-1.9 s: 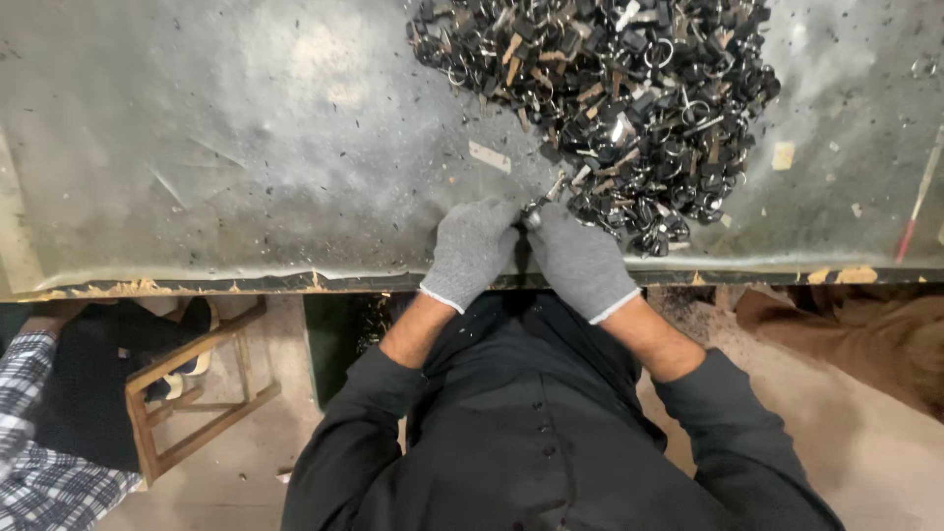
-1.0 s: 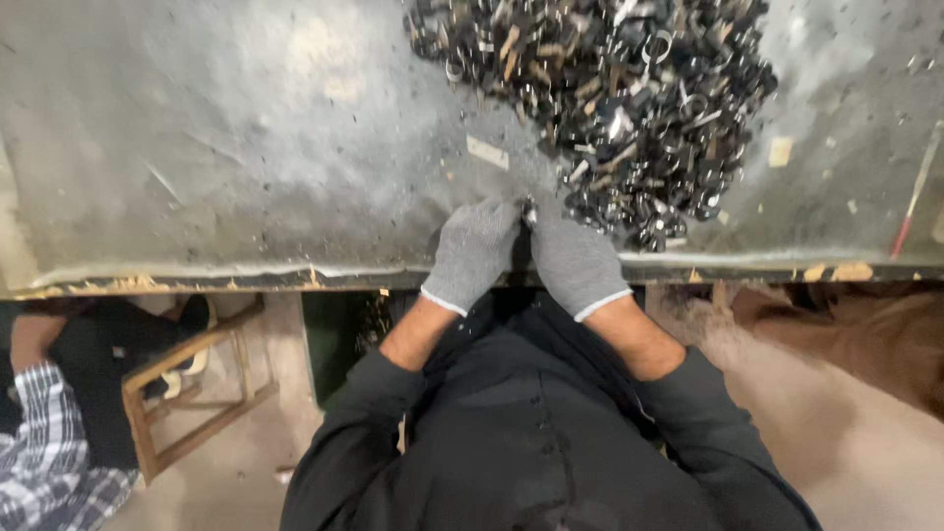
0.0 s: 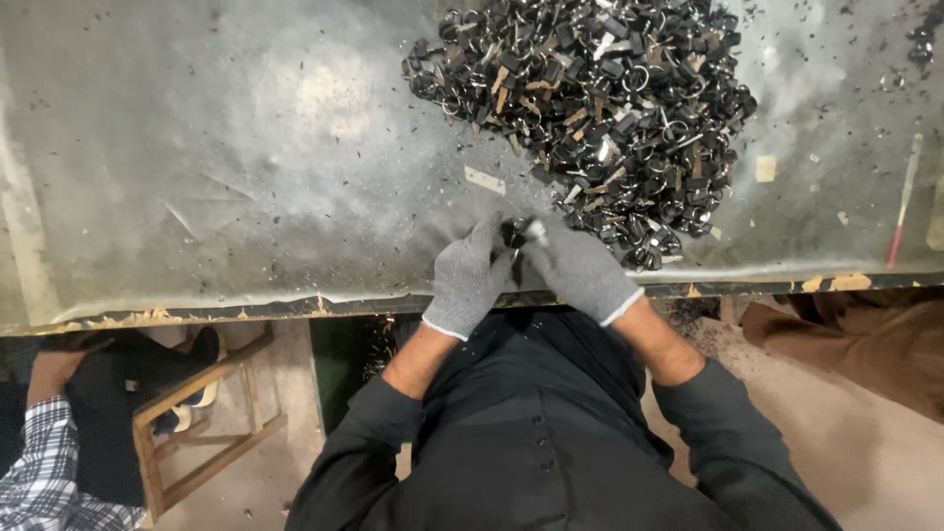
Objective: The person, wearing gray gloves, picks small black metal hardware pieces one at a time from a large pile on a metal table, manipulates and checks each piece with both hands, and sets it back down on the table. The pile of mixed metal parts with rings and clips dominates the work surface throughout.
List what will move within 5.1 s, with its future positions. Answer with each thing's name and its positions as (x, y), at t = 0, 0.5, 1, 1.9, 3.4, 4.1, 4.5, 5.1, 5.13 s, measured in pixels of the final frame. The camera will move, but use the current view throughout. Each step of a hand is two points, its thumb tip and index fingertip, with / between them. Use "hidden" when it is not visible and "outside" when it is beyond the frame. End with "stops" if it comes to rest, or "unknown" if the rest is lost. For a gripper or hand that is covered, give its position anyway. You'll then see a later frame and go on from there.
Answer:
small metal trimming blade: (537, 232) (530, 252) hidden hidden (538, 239) (539, 242) (530, 255) (538, 246) (539, 244)
black-headed keys on ring: hidden hidden (535, 219) (528, 220) (538, 226) (531, 222) (530, 244) stops
left hand: (508, 254)/(505, 221) (516, 261)/(512, 257) (539, 232)/(542, 215) (515, 243)/(514, 235) (518, 250)/(526, 227) (514, 253)/(509, 242) (514, 262)/(509, 258) stops
right hand: (523, 255)/(535, 242) (547, 259)/(558, 248) (525, 295)/(538, 276) (548, 242)/(555, 222) (551, 247)/(560, 237) (538, 252)/(550, 227) (545, 262)/(559, 257) (546, 253)/(559, 231) (544, 254)/(558, 234)

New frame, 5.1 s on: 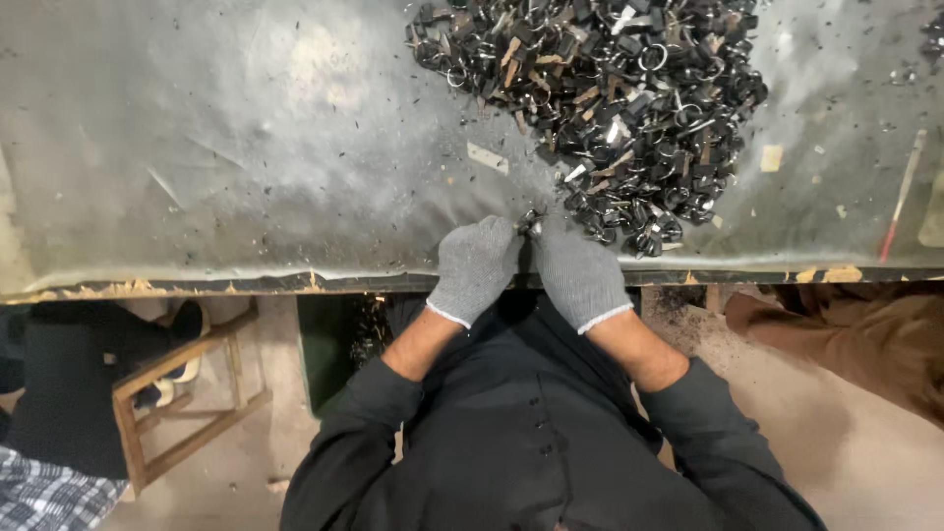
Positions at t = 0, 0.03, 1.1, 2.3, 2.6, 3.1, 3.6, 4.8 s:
small metal trimming blade: (535, 229) (536, 227) (570, 233) (559, 238) (624, 230) (542, 283) (564, 269) (529, 228)
black-headed keys on ring: (528, 221) (527, 219) (543, 232) (480, 238) (517, 233) (519, 285) (533, 265) (520, 216)
left hand: (515, 240)/(507, 239) (514, 240)/(507, 238) (537, 243)/(533, 225) (485, 248)/(480, 221) (514, 260)/(521, 244) (524, 302)/(530, 282) (522, 274)/(526, 256) (506, 233)/(506, 218)
right hand: (543, 235)/(558, 213) (542, 237)/(557, 217) (572, 245)/(581, 236) (550, 239)/(561, 224) (620, 238)/(632, 230) (534, 280)/(528, 267) (544, 280)/(543, 255) (553, 237)/(555, 229)

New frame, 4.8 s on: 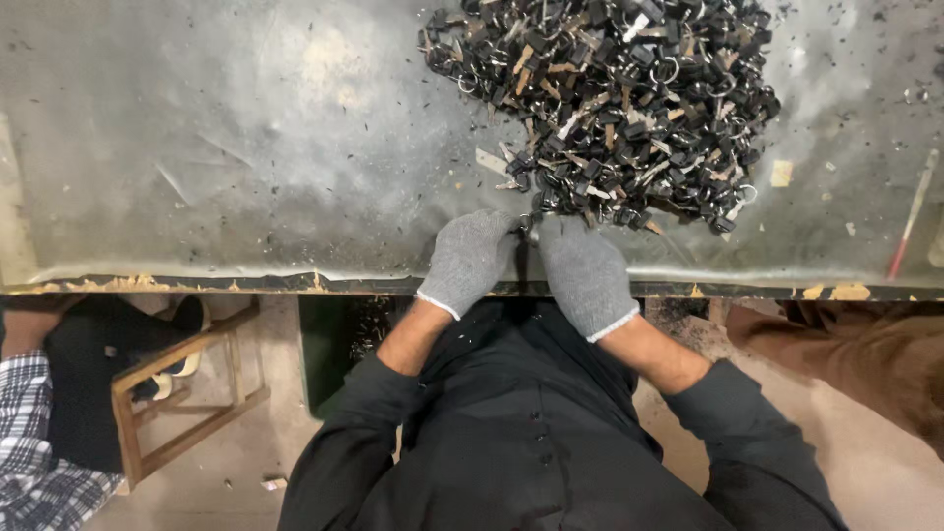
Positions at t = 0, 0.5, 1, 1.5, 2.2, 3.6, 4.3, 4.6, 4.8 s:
small metal trimming blade: (534, 235) (545, 237) (523, 228) (519, 226) (532, 250) (544, 251) (526, 241) stops
black-headed keys on ring: (525, 223) (517, 222) (508, 219) (509, 215) (521, 237) (517, 241) (519, 229) stops
left hand: (511, 239)/(512, 224) (508, 245)/(501, 199) (504, 236)/(510, 222) (500, 235)/(502, 223) (505, 248)/(500, 242) (499, 272)/(498, 269) (503, 244)/(507, 226) stops
right hand: (558, 244)/(561, 237) (540, 251)/(545, 236) (517, 247)/(531, 236) (522, 244)/(536, 235) (538, 269)/(545, 254) (542, 271)/(553, 232) (520, 261)/(545, 219) (522, 258)/(541, 223) (538, 253)/(544, 233)

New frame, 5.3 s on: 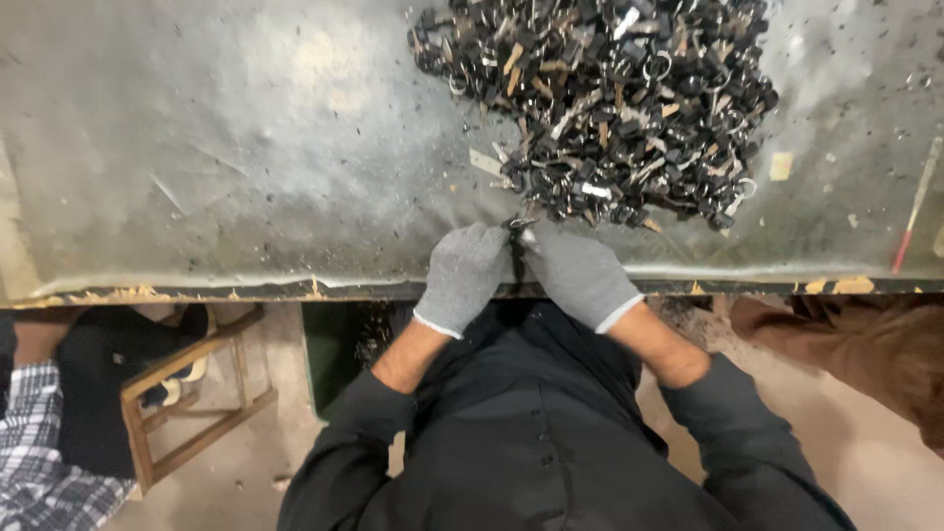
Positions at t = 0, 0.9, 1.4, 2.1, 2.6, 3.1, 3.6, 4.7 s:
black-headed keys on ring: hidden (510, 163) (510, 163) (510, 163) (508, 161) (507, 213) (512, 216) (517, 219)
left hand: (499, 251)/(504, 238) (501, 256)/(494, 243) (505, 262)/(503, 257) (496, 252)/(494, 247) (508, 187)/(501, 180) (493, 242)/(497, 224) (495, 245)/(502, 229) (498, 249)/(493, 239)
right hand: (532, 251)/(540, 239) (533, 271)/(546, 235) (517, 266)/(529, 256) (523, 259)/(531, 248) (520, 253)/(526, 237) (515, 251)/(524, 215) (528, 246)/(542, 215) (533, 260)/(546, 234)

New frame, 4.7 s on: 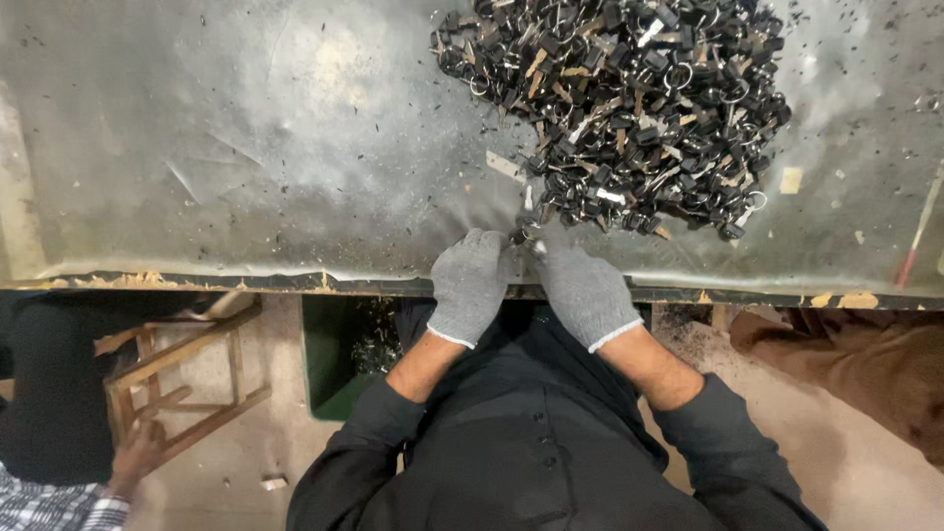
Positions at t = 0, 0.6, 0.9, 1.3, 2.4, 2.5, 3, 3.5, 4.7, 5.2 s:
left hand: (506, 251)/(501, 241) (506, 239)/(511, 217) (528, 229)/(522, 211) (510, 242)/(513, 224) (508, 238)/(504, 226) (508, 238)/(505, 223) (505, 244)/(504, 231) (507, 241)/(507, 230) (502, 251)/(508, 235) (499, 247)/(505, 232)
right hand: (540, 264)/(554, 239) (540, 284)/(545, 252) (538, 265)/(556, 252) (527, 251)/(544, 240) (554, 244)/(556, 230) (548, 242)/(550, 228) (539, 242)/(542, 237) (537, 242)/(548, 241) (536, 262)/(542, 204) (532, 256)/(544, 201)

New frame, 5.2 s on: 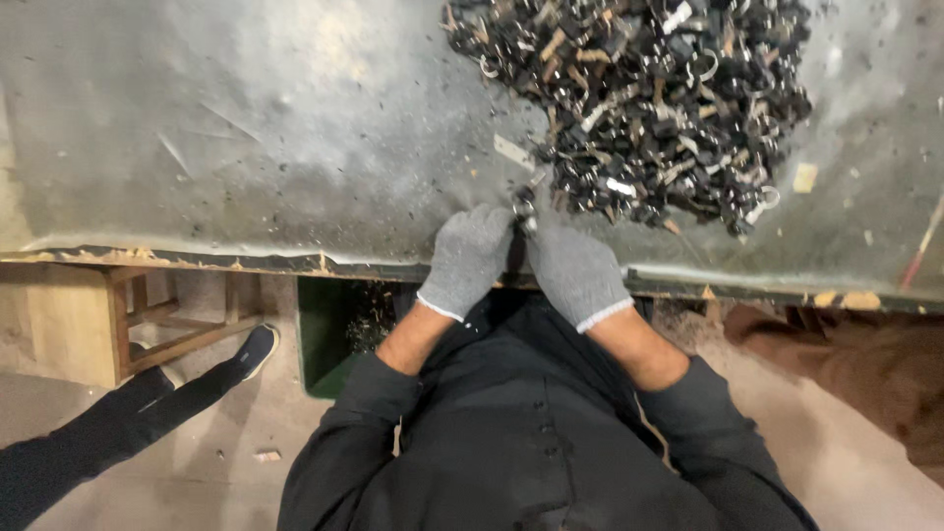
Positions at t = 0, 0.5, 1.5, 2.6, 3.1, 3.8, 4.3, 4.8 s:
small metal trimming blade: (529, 224) (537, 209) (521, 237) (569, 265) (546, 220) (542, 224) (540, 226) (532, 225)
black-headed keys on ring: (541, 153) (541, 153) (541, 153) (545, 254) (532, 218) (531, 216) (528, 219) (536, 209)
left hand: (501, 234)/(508, 218) (501, 227)/(495, 190) (501, 243)/(498, 238) (542, 274)/(540, 258) (512, 239)/(518, 215) (509, 236)/(514, 224) (519, 234)/(514, 225) (510, 234)/(516, 220)
right hand: (535, 245)/(549, 188) (532, 236)/(544, 213) (524, 248)/(538, 242) (543, 273)/(551, 234) (555, 237)/(554, 207) (547, 247)/(548, 239) (535, 240)/(552, 230) (537, 238)/(547, 224)

